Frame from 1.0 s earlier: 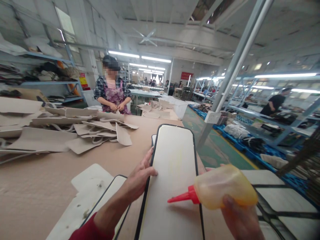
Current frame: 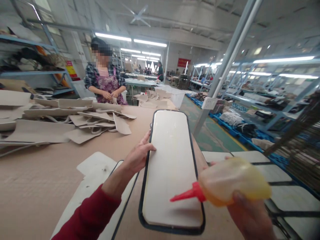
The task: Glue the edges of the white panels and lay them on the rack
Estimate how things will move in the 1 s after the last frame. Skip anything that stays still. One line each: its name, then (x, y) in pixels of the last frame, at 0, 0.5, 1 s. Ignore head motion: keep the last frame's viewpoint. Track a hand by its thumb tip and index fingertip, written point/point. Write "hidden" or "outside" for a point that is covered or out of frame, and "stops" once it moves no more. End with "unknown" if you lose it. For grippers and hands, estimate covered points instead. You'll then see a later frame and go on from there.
white panel with dark edging: (171, 167) (164, 164) (166, 179)
glue bottle with red nozzle: (231, 183) (252, 181) (229, 171)
left hand: (157, 150)/(156, 129) (147, 151)/(145, 133) (150, 159)/(153, 140)
right hand: (234, 182)/(233, 159) (254, 183)/(253, 169) (230, 180)/(233, 163)

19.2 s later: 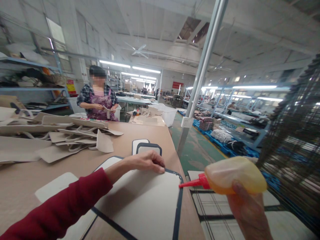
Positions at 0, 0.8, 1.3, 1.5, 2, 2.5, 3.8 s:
white panel with dark edging: (138, 202) (128, 207) (123, 204) (124, 203) (120, 198) (124, 200) (126, 196)
glue bottle with red nozzle: (233, 177) (223, 178) (221, 182) (221, 183) (219, 182) (223, 187) (227, 163)
left hand: (167, 174)/(160, 176) (157, 171)/(153, 175) (154, 168)/(150, 171) (152, 168)/(149, 170) (148, 163)/(146, 165) (143, 158)/(142, 161) (139, 154)/(137, 158)
right hand: (230, 177)/(237, 168) (221, 180)/(226, 166) (219, 184)/(221, 167) (219, 186)/(219, 169) (217, 185)/(219, 167) (215, 184)/(230, 181) (222, 163)/(234, 150)

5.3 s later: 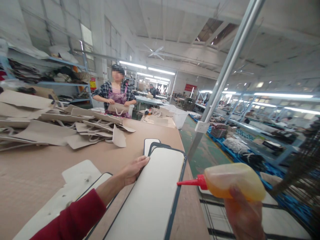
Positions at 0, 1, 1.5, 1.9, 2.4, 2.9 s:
white panel with dark edging: (150, 198) (142, 215) (142, 215) (144, 212) (146, 207) (144, 202)
glue bottle with red nozzle: (231, 182) (222, 196) (223, 200) (224, 204) stops
left hand: (155, 158)/(149, 163) (149, 163)/(146, 166) (151, 159)/(148, 161) (149, 156)/(151, 157) (148, 152)/(150, 152) (145, 150)/(147, 151)
right hand: (230, 181)/(236, 178) (220, 196)/(225, 184) (223, 200)/(227, 181) (221, 205)/(226, 185) (222, 210)/(225, 186) (221, 209)/(220, 191)

